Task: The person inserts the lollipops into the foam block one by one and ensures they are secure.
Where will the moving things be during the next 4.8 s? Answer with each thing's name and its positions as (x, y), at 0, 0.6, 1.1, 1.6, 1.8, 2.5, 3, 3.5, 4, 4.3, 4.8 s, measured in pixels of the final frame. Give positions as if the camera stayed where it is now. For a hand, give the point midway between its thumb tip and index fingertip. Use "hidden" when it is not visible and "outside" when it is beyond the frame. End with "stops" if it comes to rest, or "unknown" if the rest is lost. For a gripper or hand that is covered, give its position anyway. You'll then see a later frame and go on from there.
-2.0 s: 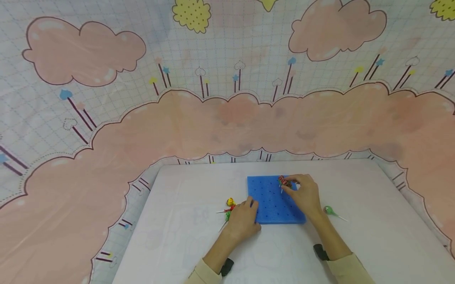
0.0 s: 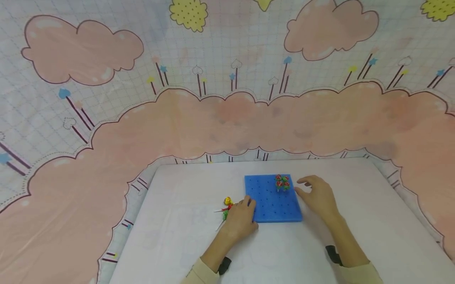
green lollipop with red label: hidden hidden hidden (324, 207) (324, 207) (323, 203) (317, 195) (309, 190) (303, 187) (298, 186) (292, 185)
right hand: (292, 185) (302, 202) (306, 214) (312, 207) (314, 209) (314, 203) (310, 195) (302, 190) (296, 187) (291, 187) (286, 186)

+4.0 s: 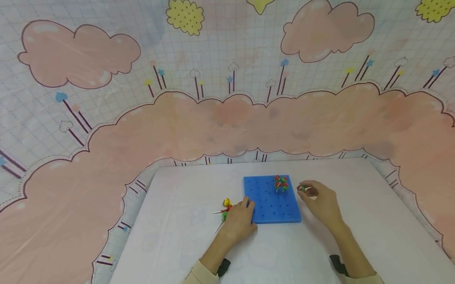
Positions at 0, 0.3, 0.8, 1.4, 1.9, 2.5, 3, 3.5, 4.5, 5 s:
green lollipop with red label: (301, 189) (297, 187) (290, 186) (290, 187) (288, 190) (288, 192) stops
left hand: (249, 213) (249, 213) (249, 213) (249, 213) (249, 213) (249, 213) (249, 213) (249, 214) (224, 196) (224, 199)
right hand: (295, 189) (290, 189) (285, 187) (285, 189) (282, 192) (283, 192) (284, 201) stops

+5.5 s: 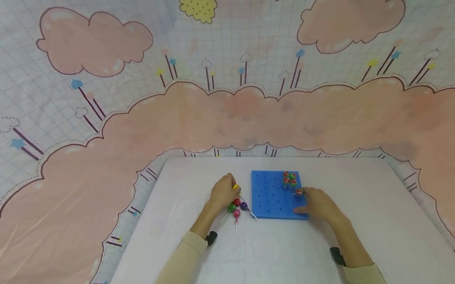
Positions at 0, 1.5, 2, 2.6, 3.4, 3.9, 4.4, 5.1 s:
yellow lollipop: (235, 187) (240, 174) (248, 174) (254, 175) (258, 176) stops
left hand: (233, 187) (237, 175) (244, 174) (250, 176) (253, 177) stops

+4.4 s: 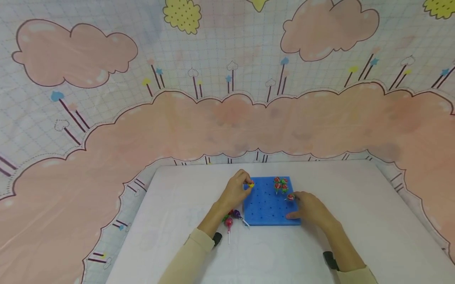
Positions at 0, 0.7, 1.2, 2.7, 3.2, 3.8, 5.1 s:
purple lollipop: (236, 214) (236, 214) (236, 214) (237, 209) (235, 201) (237, 194) (245, 184)
left hand: (247, 186) (245, 186) (237, 202) (235, 211) (232, 202) (234, 194) (240, 184)

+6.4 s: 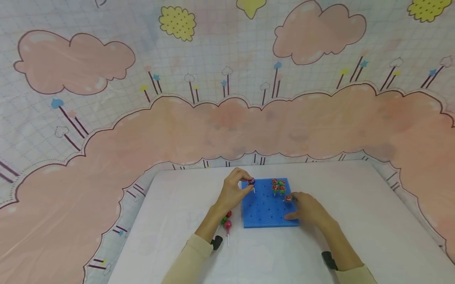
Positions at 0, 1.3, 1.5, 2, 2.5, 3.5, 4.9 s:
left hand: (248, 183) (251, 183) (251, 183) (251, 184) (251, 186) (251, 187) (231, 208)

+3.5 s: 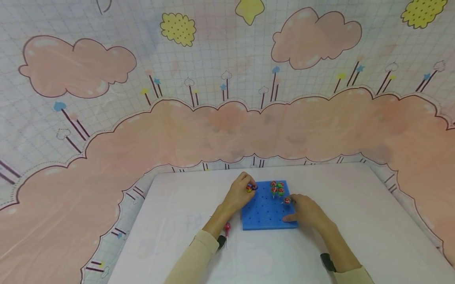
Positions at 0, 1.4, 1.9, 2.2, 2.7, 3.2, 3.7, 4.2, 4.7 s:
red lollipop: (227, 216) (227, 216) (227, 215) (228, 215) (228, 214) (226, 210) (226, 208) (226, 204) (228, 199)
left hand: (250, 189) (230, 210) (225, 214) (224, 216) (225, 216) (224, 214) (223, 211) (224, 207) (226, 202)

